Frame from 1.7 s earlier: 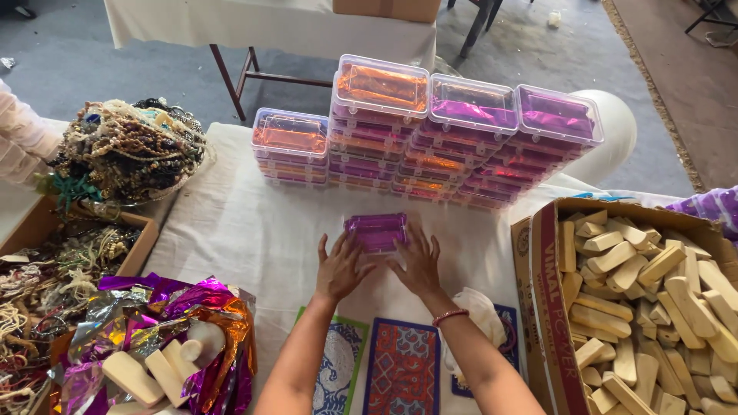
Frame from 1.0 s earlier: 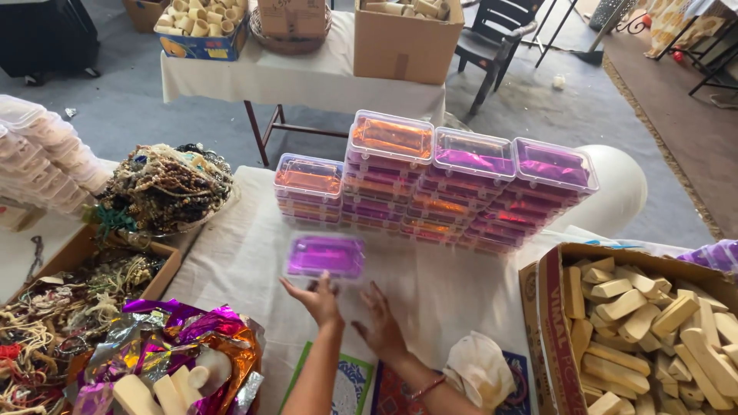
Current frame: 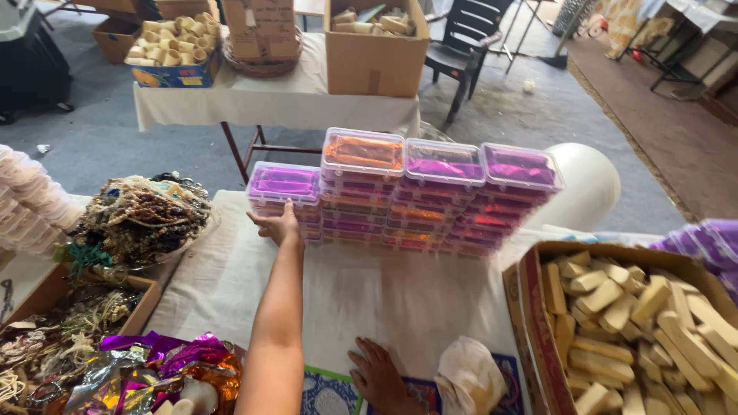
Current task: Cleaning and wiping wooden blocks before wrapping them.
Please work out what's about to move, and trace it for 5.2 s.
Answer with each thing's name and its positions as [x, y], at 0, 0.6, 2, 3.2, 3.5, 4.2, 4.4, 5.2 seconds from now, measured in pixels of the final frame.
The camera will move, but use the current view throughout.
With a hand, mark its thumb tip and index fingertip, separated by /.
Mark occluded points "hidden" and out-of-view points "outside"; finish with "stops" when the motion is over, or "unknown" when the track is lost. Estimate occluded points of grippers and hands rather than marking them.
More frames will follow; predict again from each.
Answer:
white cloth: [469, 376] [469, 376] [469, 376] [395, 384] [402, 348] outside [401, 414] outside
pale wooden block: hidden hidden [601, 375] [438, 390] [405, 393] hidden hidden hidden
left hand: [294, 205]/[250, 214] [334, 344]/[316, 329] [393, 398]/[392, 371] [392, 382]/[391, 366] [398, 376]/[408, 371] [380, 367]/[394, 362] [391, 375]/[405, 379] [381, 392]/[395, 377]
right hand: [352, 374]/[351, 353] [576, 328]/[587, 325] [570, 401]/[580, 375] [389, 410]/[385, 392] [418, 345]/[413, 341] [393, 404]/[393, 385] [399, 398]/[399, 395] outside

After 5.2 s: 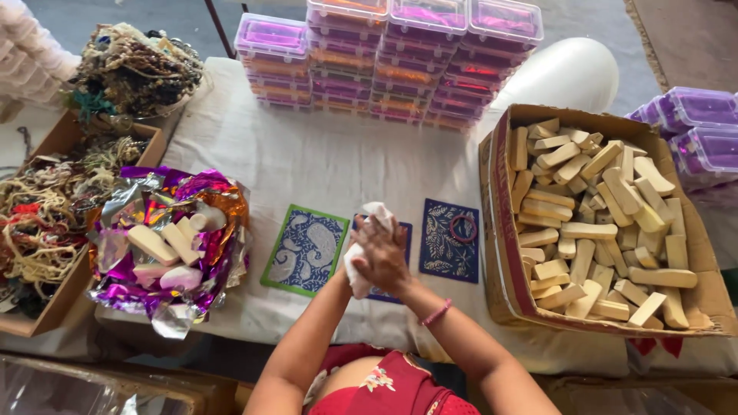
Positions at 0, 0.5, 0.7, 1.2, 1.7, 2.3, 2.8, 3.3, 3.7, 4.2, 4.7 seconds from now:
white cloth: [367, 244] [357, 221] [369, 238] [380, 221] [418, 218] [382, 217] [378, 214] [384, 251] [380, 225] [382, 201] [379, 194]
pale wooden block: hidden hidden [356, 250] [363, 241] [397, 248] [383, 266] [370, 236] [357, 207] [357, 207] [357, 207] hidden
pale wooden block: [383, 260] [383, 260] [383, 260] [383, 260] hidden hidden hidden [378, 234] [368, 231] [364, 229] [361, 228]
left hand: [371, 230]/[383, 222] [348, 232]/[365, 227] [360, 231]/[371, 237] [368, 228]/[378, 228] [395, 231]/[403, 238] [375, 220]/[382, 210] [361, 216]/[374, 215] [374, 225]/[371, 219] [367, 216]/[378, 212] [364, 211]/[377, 212] [360, 212]/[371, 212]
right hand: [358, 250]/[359, 231] [329, 266]/[328, 243] [364, 220]/[365, 215] [372, 210]/[375, 209] [415, 211]/[413, 211] [384, 216]/[382, 206] [364, 219]/[363, 209] [368, 261]/[372, 229] [385, 198]/[373, 184] [375, 193]/[376, 195] [369, 191]/[368, 188]

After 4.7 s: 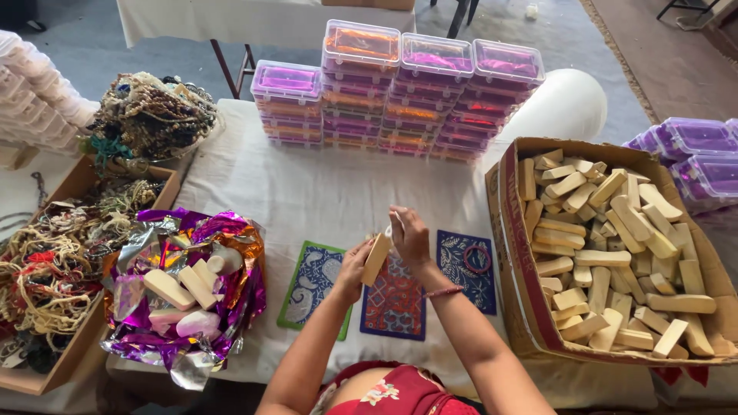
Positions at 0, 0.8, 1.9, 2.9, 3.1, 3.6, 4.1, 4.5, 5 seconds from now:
white cloth: [393, 226] [387, 240] [393, 290] [388, 226] [378, 270] [400, 265] [398, 291] [395, 239] [398, 225]
pale wooden block: hidden hidden hidden hidden [366, 242] [386, 257] [380, 273] [389, 277] [390, 266]
pale wooden block: [376, 259] [378, 269] [396, 265] [398, 258] [398, 256] [397, 264] [396, 272] [395, 279] [396, 267]
left hand: [375, 244]/[385, 244] [378, 239]/[390, 238] [380, 247]/[369, 230] [383, 234]/[396, 228] [362, 231]/[364, 222] [393, 257]/[384, 251] [381, 256]/[384, 254] [386, 252]/[402, 254] [386, 240]/[401, 236]
right hand: [385, 224]/[383, 220] [380, 235]/[382, 230] [395, 263]/[401, 246] [394, 220]/[394, 213] [387, 267]/[380, 253] [396, 272]/[397, 262] [384, 272]/[391, 262] [387, 241]/[391, 231] [388, 229]/[391, 218]

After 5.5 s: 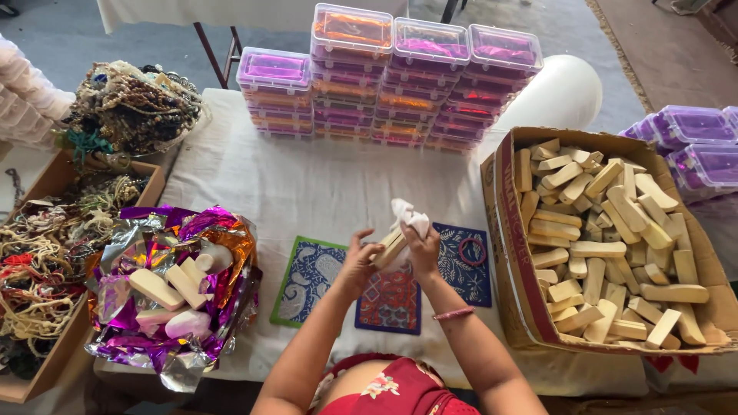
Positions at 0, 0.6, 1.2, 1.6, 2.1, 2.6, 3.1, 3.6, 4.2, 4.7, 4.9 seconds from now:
white cloth: [409, 222] [394, 212] [404, 230] [404, 209] [398, 210] [399, 217] [369, 254] [376, 245] [384, 235] [390, 220] [359, 230]
pale wooden block: [386, 244] [383, 255] [374, 247] [388, 253] [383, 254] [384, 253] [378, 264] [372, 276] [376, 271] stops
left hand: [374, 241]/[366, 231] [379, 235]/[388, 234] [374, 232]/[387, 231] [383, 240]/[393, 232] [377, 242]/[390, 241] [381, 241]/[393, 242] [362, 236]/[374, 224] [372, 245]/[384, 237] [375, 241]/[381, 230] [377, 241]/[385, 230] [363, 233]/[376, 226]
right hand: [401, 230]/[402, 222] [400, 218]/[395, 211] [416, 215]/[414, 204] [404, 209]/[406, 206] [395, 211]/[401, 206] [397, 217]/[396, 216] [370, 249]/[362, 232] [369, 235]/[367, 236] [380, 222]/[377, 219] [391, 216]/[390, 204] [363, 242]/[359, 227]

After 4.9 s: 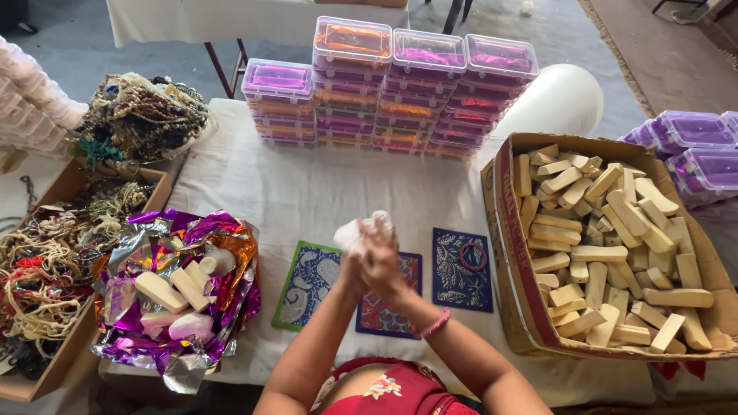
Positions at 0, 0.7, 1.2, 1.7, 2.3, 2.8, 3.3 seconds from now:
white cloth: [361, 234] [373, 243] [390, 233] [383, 242] [368, 245] [378, 243] [401, 238]
left hand: [366, 238]/[379, 231] [369, 241]/[383, 235] [380, 247]/[392, 241] [381, 244]/[391, 237] [366, 238]/[363, 226] [360, 233]/[356, 238] [384, 248]/[398, 247]
right hand: [365, 246]/[361, 231] [375, 246]/[376, 227] [390, 233]/[389, 229] [392, 241]/[388, 234] [377, 247]/[373, 239] [375, 251]/[385, 233] [393, 254]/[395, 237]

